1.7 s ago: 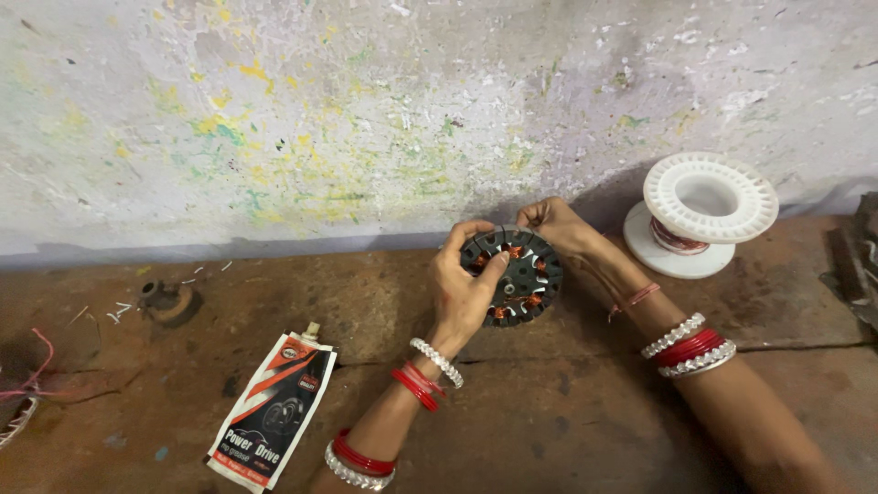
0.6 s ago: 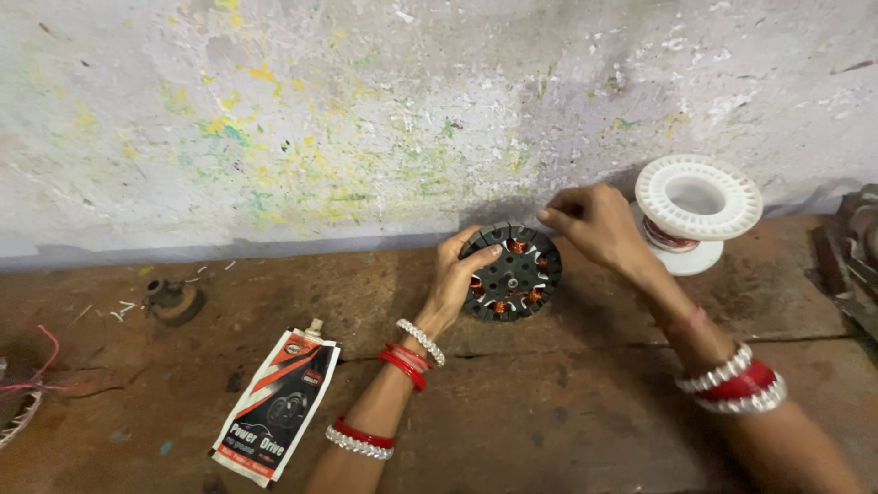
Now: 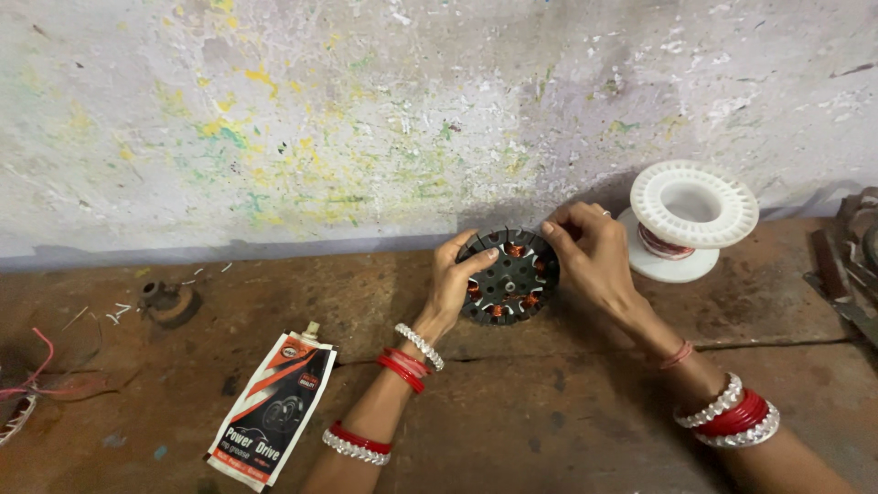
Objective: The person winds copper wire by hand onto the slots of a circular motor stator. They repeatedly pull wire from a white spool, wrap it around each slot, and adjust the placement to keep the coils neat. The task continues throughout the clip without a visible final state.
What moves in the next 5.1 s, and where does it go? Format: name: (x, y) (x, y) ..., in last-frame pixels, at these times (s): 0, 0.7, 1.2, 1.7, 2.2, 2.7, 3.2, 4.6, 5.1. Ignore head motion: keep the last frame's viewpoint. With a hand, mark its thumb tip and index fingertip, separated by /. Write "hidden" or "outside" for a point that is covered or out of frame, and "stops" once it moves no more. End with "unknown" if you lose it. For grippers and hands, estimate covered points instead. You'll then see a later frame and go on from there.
thin copper wire: (540, 228) (524, 258) (521, 270) (519, 274) (527, 257) (537, 234) (535, 235) (511, 227) (515, 228)
left hand: (494, 254)/(497, 242) (502, 255)/(495, 250) (502, 254)/(495, 248) (506, 259)/(514, 237) (517, 263)/(513, 257) (500, 256)/(493, 262) (503, 253)/(498, 256) (511, 259)/(503, 251) (496, 254)/(490, 226)
right hand: (547, 229)/(553, 229) (532, 261)/(538, 255) (527, 269)/(527, 264) (526, 275)/(527, 267) (539, 263)/(540, 259) (556, 230)/(565, 226) (551, 228)/(560, 223) (516, 235)/(511, 234) (524, 239)/(522, 239)

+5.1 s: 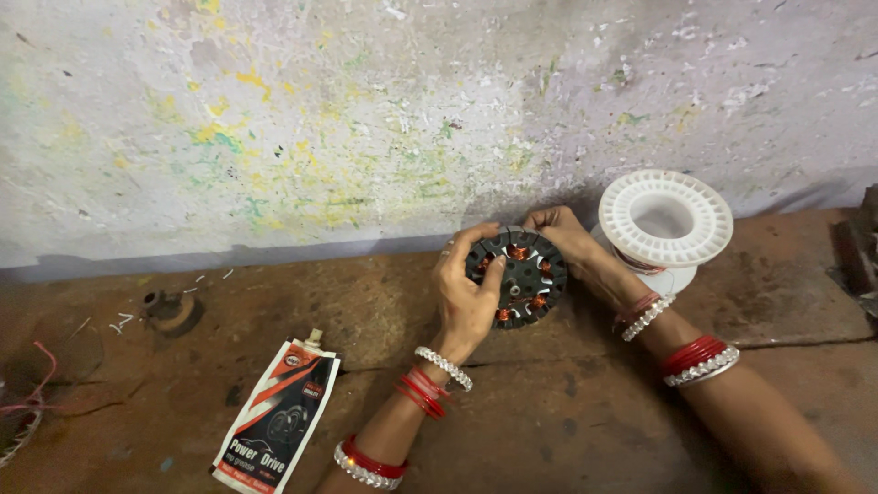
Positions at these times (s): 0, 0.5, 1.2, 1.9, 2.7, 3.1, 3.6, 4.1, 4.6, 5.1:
black circular motor stator: (516, 279) (518, 281) (509, 280) (506, 283) (505, 283) (507, 283) (505, 283) (504, 282) (505, 281) (494, 282)
white plastic wire spool: (656, 236) (656, 236) (656, 236) (661, 228) (684, 220) (692, 223) (687, 221) (712, 225) stops
left hand: (498, 259)/(491, 231) (503, 263)/(490, 222) (490, 266)/(498, 250) (487, 267)/(495, 252) (486, 267)/(494, 253) (488, 269)/(494, 253) (487, 269)/(495, 251) (486, 267)/(494, 253) (485, 267)/(495, 249) (468, 258)/(472, 245)
right hand: (529, 240)/(526, 239) (523, 239)/(529, 244) (558, 221)/(552, 208) (625, 229)/(631, 208) (678, 228)/(664, 209) (668, 235)/(671, 200) (645, 226)/(668, 196) (618, 226)/(604, 208) (560, 265)/(551, 250) (554, 269)/(558, 263)

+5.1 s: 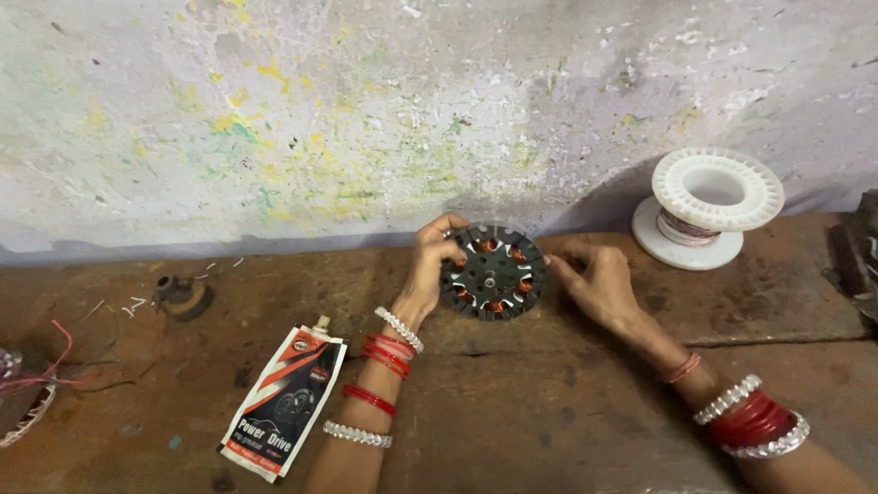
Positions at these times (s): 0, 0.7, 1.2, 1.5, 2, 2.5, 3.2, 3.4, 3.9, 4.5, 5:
black circular motor stator: (492, 272) (509, 272) stops
thin copper wire: hidden (558, 237) (553, 217) (556, 224) (547, 244) (538, 258) (529, 262) (529, 263) hidden hidden hidden
left hand: (468, 247)/(472, 235) (481, 245)/(476, 243) (480, 258)/(493, 217) (475, 253)/(489, 237) (479, 247)/(486, 244) (487, 241)/(488, 215) (503, 256)/(511, 236) (502, 263)/(511, 237) (501, 260)/(513, 236) (500, 262)/(511, 238) (500, 262)/(499, 230)
right hand: (551, 259)/(555, 255) (572, 236)/(575, 229) (565, 217)/(567, 210) (563, 223)/(567, 216) (559, 242)/(560, 236) (549, 255)/(550, 250) (537, 267)/(540, 255) (535, 269)/(538, 254) (539, 265)/(539, 237) stops

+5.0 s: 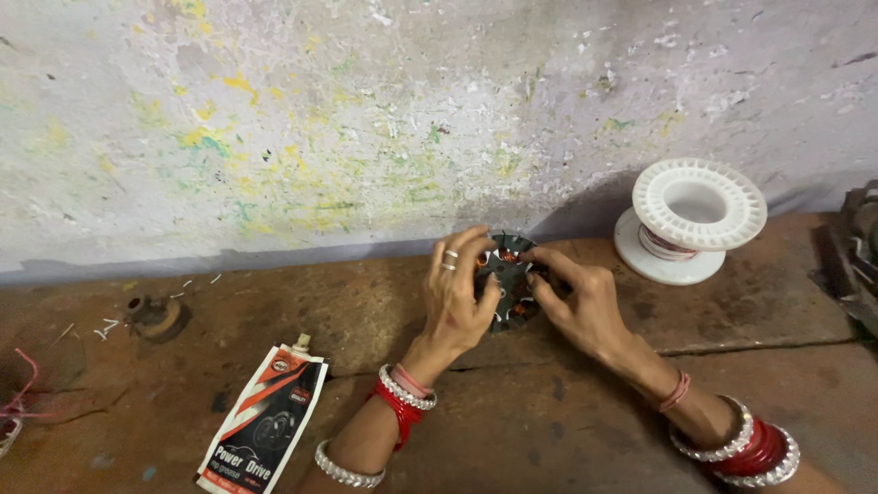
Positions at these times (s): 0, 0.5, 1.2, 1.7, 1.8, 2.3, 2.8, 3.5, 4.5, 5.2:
thin copper wire: hidden hidden hidden hidden hidden hidden (537, 269) (511, 223) (496, 227) (507, 232)
left hand: (491, 273)/(489, 241) (487, 288)/(489, 218) (489, 281)/(492, 238) (487, 283)/(488, 240) (492, 284)/(489, 231) (510, 279)/(521, 252) (518, 276)/(510, 268) (501, 265)/(494, 269) (500, 263)/(489, 269) (500, 262)/(470, 228)
right hand: (536, 277)/(531, 250) (536, 277)/(533, 250) (530, 282)/(526, 249) (534, 287)/(527, 255) (536, 285)/(531, 255) (526, 296)/(523, 269) (550, 274)/(555, 261) (524, 216)/(529, 213) (506, 223)/(512, 230) (507, 245)/(508, 251)

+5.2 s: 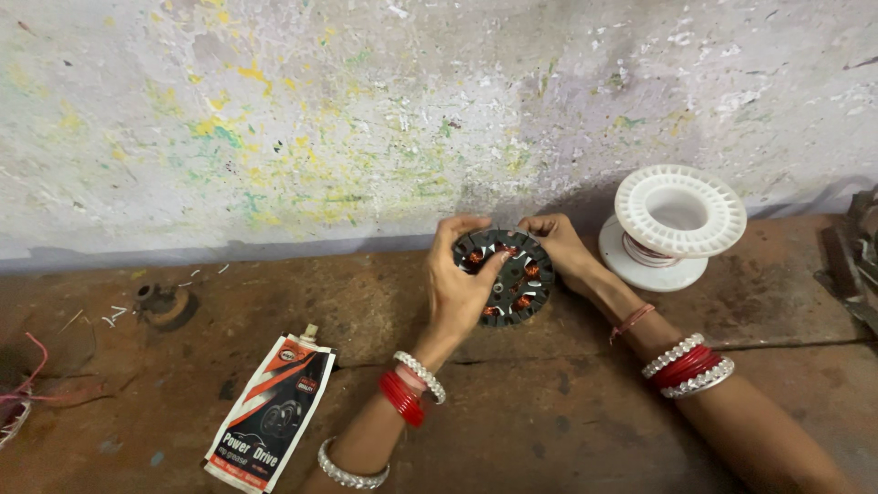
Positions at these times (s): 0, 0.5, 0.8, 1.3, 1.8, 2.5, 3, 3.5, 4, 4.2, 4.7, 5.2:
thin copper wire: (513, 228) (520, 227) (520, 227) (517, 227) (524, 229) (535, 231) (529, 232) (519, 265) (514, 277) (515, 277) (514, 280) (519, 272)
left hand: (507, 256)/(479, 223) (504, 250)/(492, 213) (509, 251)/(489, 222) (511, 251)/(487, 224) (495, 247)/(481, 231) (501, 247)/(490, 241) (501, 247)/(492, 241) (502, 245)/(490, 242) (500, 243)/(487, 245) (500, 244)/(490, 240) (501, 244)/(490, 233) (517, 275)/(517, 264)
right hand: (513, 241)/(515, 247) (514, 243)/(516, 252) (512, 246)/(520, 257) (510, 245)/(527, 255) (522, 255)/(516, 245) (543, 228)/(543, 231) (539, 231)/(540, 230) (524, 268)/(525, 264) (518, 279)/(520, 275) (518, 280)/(519, 276) (518, 284)/(519, 280) (525, 276)/(528, 268)

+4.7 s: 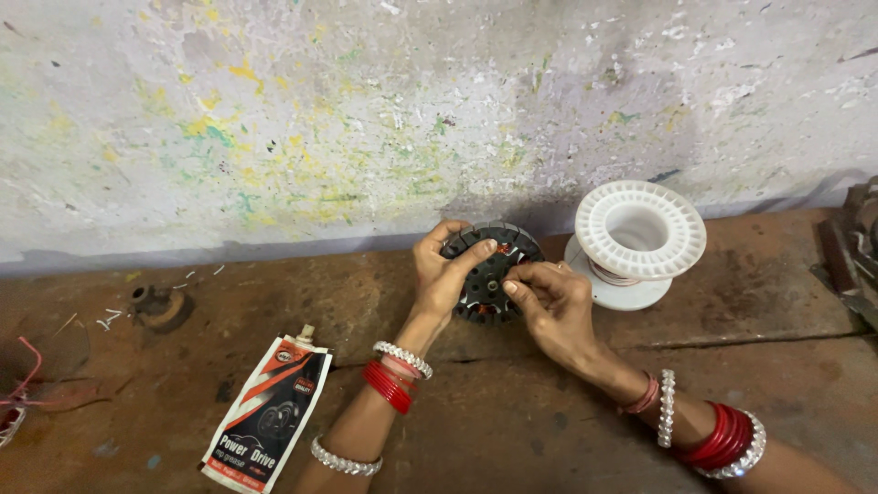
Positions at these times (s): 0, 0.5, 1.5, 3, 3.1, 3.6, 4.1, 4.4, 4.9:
white plastic wire spool: (632, 246) (632, 246) (668, 233) (669, 224) stops
thin copper wire: (505, 280) (510, 272) hidden (488, 215) (492, 210) (492, 211) (500, 227) stops
left hand: (492, 243)/(481, 233) (508, 274)/(507, 264) (515, 272)/(501, 267) (497, 257)/(494, 252) (497, 257)/(495, 254) (495, 256)/(491, 252) (495, 259)/(484, 268) (488, 254)/(467, 232) (488, 249)/(472, 225)
right hand: (509, 283)/(510, 280) (516, 276)/(519, 267) (640, 209)/(662, 182) (492, 207)/(499, 205) (499, 203)/(503, 199) (499, 204)/(506, 205) (501, 230)/(502, 233) (497, 238)/(511, 247) (500, 241)/(513, 247)

